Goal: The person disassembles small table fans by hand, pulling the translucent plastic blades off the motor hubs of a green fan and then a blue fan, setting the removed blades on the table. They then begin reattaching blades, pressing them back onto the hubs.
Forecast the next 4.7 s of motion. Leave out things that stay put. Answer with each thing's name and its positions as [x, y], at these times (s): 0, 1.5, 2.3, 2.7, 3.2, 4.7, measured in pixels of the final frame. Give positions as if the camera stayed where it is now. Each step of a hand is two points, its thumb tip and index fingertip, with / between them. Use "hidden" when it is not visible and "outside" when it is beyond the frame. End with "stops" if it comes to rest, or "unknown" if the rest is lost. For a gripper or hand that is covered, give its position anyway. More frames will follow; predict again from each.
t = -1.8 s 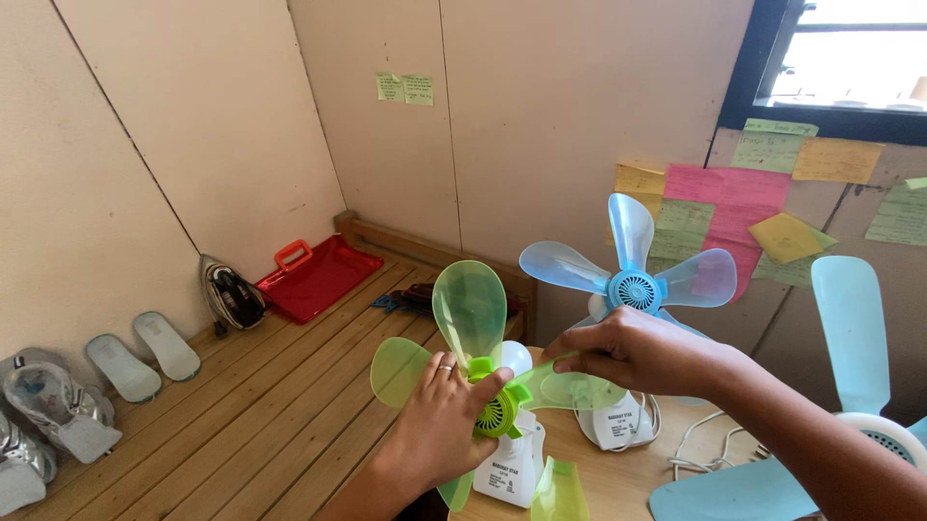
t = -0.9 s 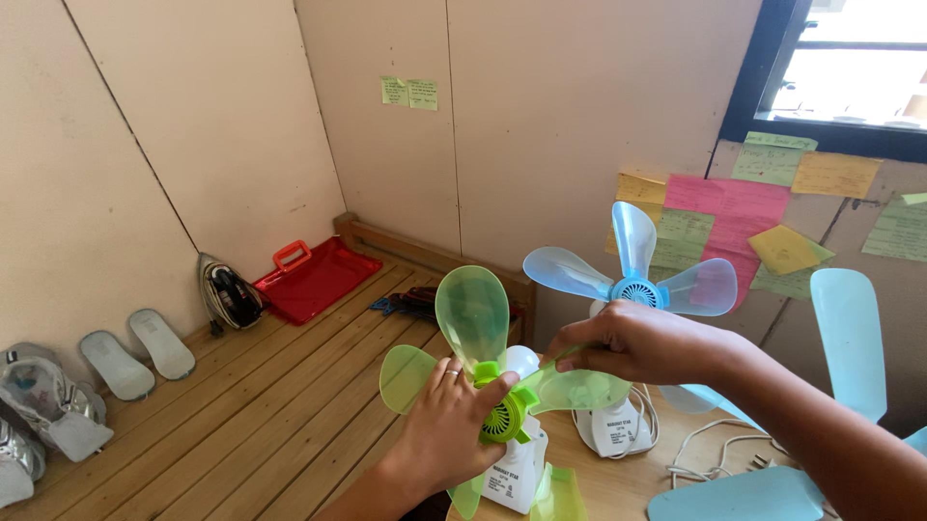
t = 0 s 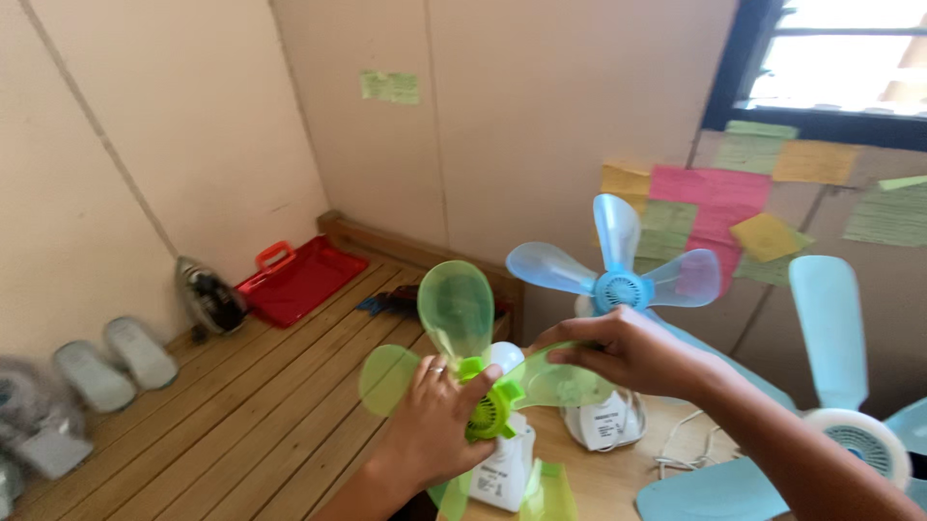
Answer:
small green fan with white base: [487, 411] [494, 421] [474, 409] [472, 413] [464, 411] [479, 403]
translucent green fan blade: [562, 382] [576, 393] [605, 332] [615, 406] [566, 503] [554, 491]
translucent green fan blade: [456, 310] [456, 310] [456, 310] [456, 310] [456, 310] [558, 378]
left hand: [494, 442]/[497, 363] [495, 447]/[507, 377] [495, 441]/[487, 361] [490, 442]/[493, 357] [477, 445]/[452, 352] [488, 451]/[469, 376]
right hand: [556, 362]/[534, 349] [566, 372]/[535, 364] [594, 321]/[566, 302] [632, 374]/[619, 361] [592, 519]/[587, 508] [535, 382]/[547, 346]

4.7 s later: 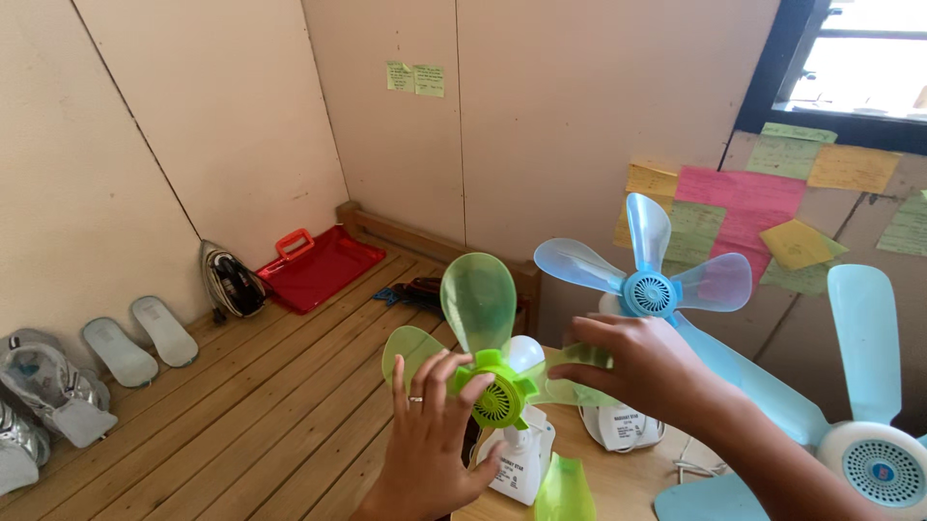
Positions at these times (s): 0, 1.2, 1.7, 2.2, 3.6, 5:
small green fan with white base: [495, 398] [517, 402] [517, 401] [515, 407] stops
left hand: [503, 445]/[488, 370] [528, 420]/[536, 363] [526, 417]/[535, 358] [521, 423]/[534, 363] [515, 434]/[527, 366] [518, 432]/[529, 365]
right hand: [554, 379]/[566, 345] [583, 377]/[571, 358] stops

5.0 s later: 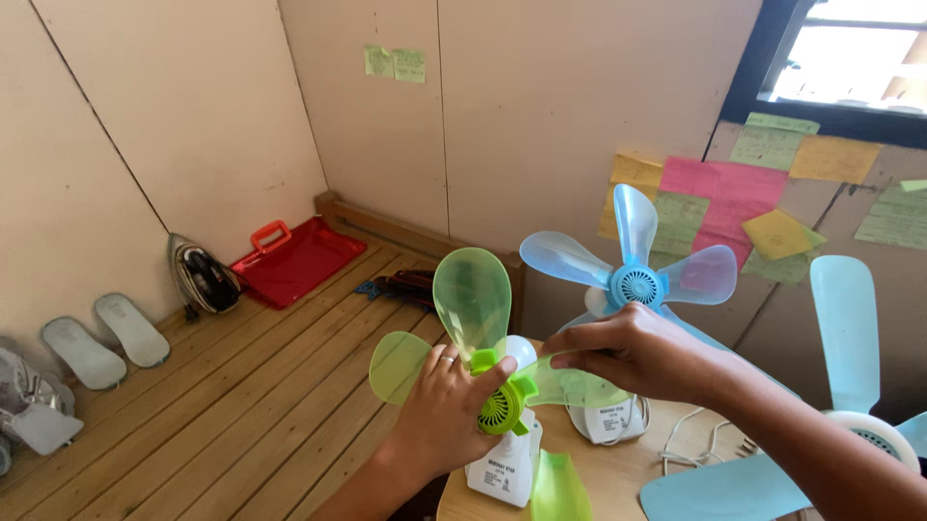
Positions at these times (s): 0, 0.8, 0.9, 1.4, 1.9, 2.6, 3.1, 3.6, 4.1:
small green fan with white base: [497, 405] [496, 406] [497, 405] [497, 406] [489, 404] [478, 411] [472, 409] [478, 406] [478, 403]
translucent green fan blade: [577, 384] [583, 392] [584, 392] [587, 387] [592, 383] [623, 468] [575, 491] [556, 501] [560, 493]
left hand: [504, 427]/[514, 359] [498, 427]/[511, 360] [496, 432]/[511, 362] [498, 431]/[511, 358] [495, 424]/[506, 355] [495, 438]/[501, 345] [490, 476]/[433, 369] [507, 456]/[427, 361] [516, 441]/[432, 354]
right hand: [565, 368]/[548, 355] [558, 364]/[538, 354] [556, 365]/[536, 357] [554, 364]/[534, 356] [561, 358]/[538, 348] [626, 435]/[622, 433] [590, 489]/[592, 492] [569, 510]/[589, 504] [580, 475]/[609, 475]

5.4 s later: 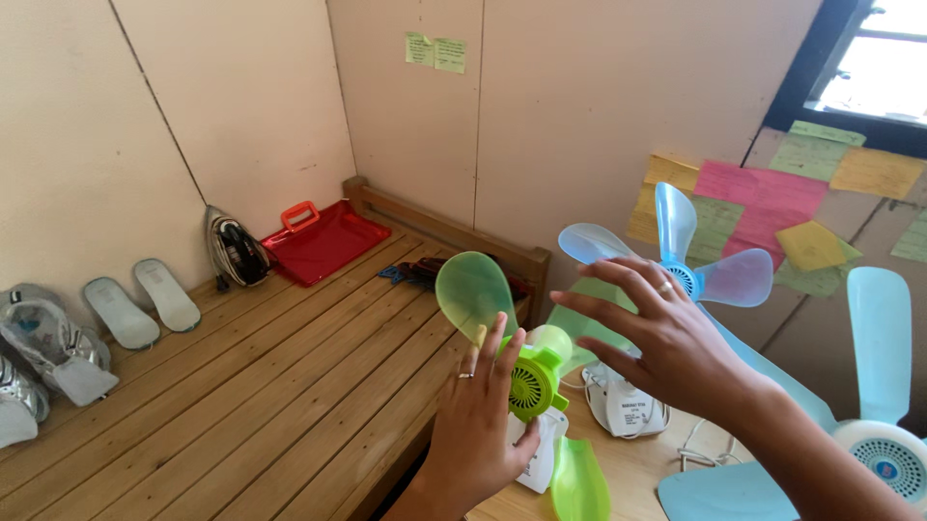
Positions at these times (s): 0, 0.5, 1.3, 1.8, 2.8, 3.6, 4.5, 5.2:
translucent green fan blade: [591, 318] [611, 356] [612, 370] [608, 369] [606, 372] [604, 366] stops
left hand: [537, 423]/[514, 328] [569, 415]/[519, 340] [569, 449]/[546, 354] [528, 421]/[547, 351] [533, 417]/[543, 351] [519, 416]/[536, 349] [521, 421]/[531, 348] [524, 424]/[531, 349]
right hand: [582, 348]/[557, 299] [610, 362]/[602, 321] [607, 365]/[600, 340] [601, 358]/[587, 338] [605, 361]/[596, 341] [592, 350]/[573, 337] stops

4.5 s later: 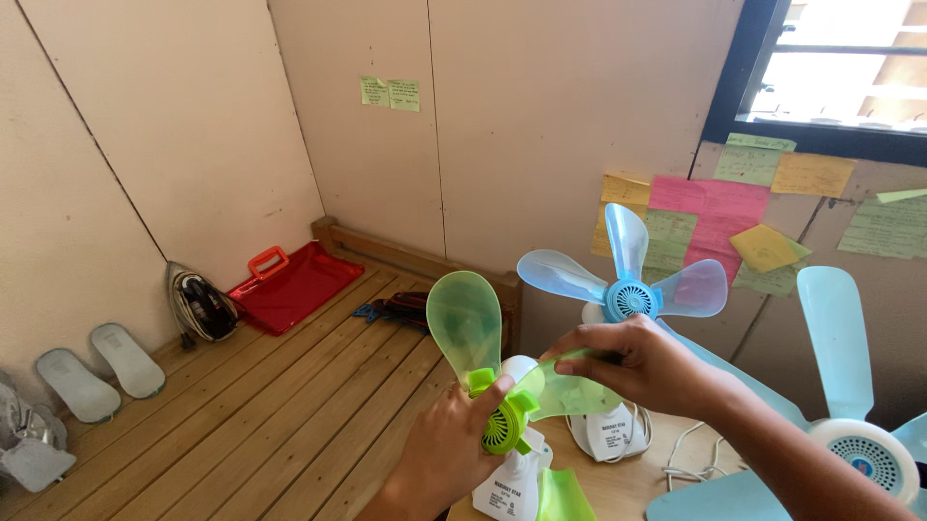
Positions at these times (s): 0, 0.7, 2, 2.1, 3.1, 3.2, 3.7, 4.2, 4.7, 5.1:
small green fan with white base: [500, 426] [498, 429] [472, 428] [471, 428] [474, 427] [477, 428] [489, 427] [491, 419] [514, 421] [516, 424]
translucent green fan blade: [577, 388] [573, 390] [609, 495] [604, 506] outside outside [566, 498] stops
translucent green fan blade: [465, 320] [465, 320] [465, 320] [465, 320] [465, 320] [465, 320] [465, 320] [576, 395] [599, 418] [595, 422]
left hand: [507, 454]/[509, 377] [510, 457]/[508, 378] [510, 467]/[423, 373] [503, 452]/[426, 377] [496, 459]/[455, 374] [496, 460]/[460, 378] [498, 465]/[488, 379] [494, 458]/[529, 391] [554, 463]/[507, 355] [536, 465]/[533, 383]
right hand: [566, 373]/[546, 358] [563, 376]/[544, 361] [639, 485]/[647, 496] [629, 500]/[635, 507] outside outside [604, 413]/[634, 401] [564, 400]/[558, 361] [602, 410]/[598, 391] [599, 414]/[588, 388]

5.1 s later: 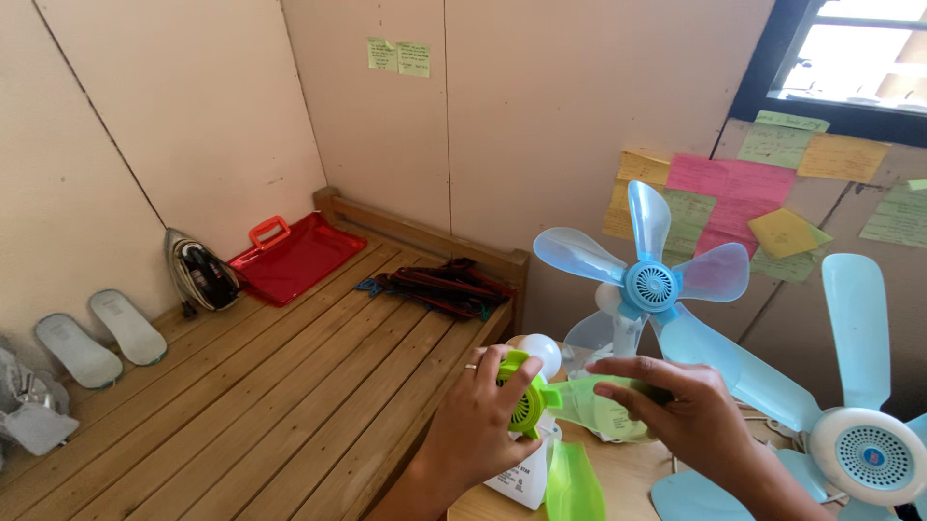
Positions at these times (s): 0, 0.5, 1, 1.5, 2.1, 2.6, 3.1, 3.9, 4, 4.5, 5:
translucent green fan blade: [608, 405] [604, 402] [606, 395] [601, 394] [600, 389] [597, 391] [587, 374] stops
left hand: [540, 442]/[540, 362] [534, 445]/[535, 366] [519, 433]/[532, 360] [522, 437]/[526, 361] [510, 419]/[527, 359] [510, 422]/[526, 361] [510, 409]/[519, 348] [509, 405]/[521, 346] [509, 404]/[522, 344] [512, 405]/[520, 345] [507, 405]/[514, 347]
right hand: [606, 395]/[596, 369] [598, 391]/[585, 366] [595, 377]/[579, 356] [596, 375]/[592, 360] [590, 371]/[571, 354] [590, 369]/[580, 353] [581, 356]/[560, 341] [573, 351]/[556, 338] [573, 351]/[551, 339] [571, 352]/[547, 345] [564, 352]/[542, 346]

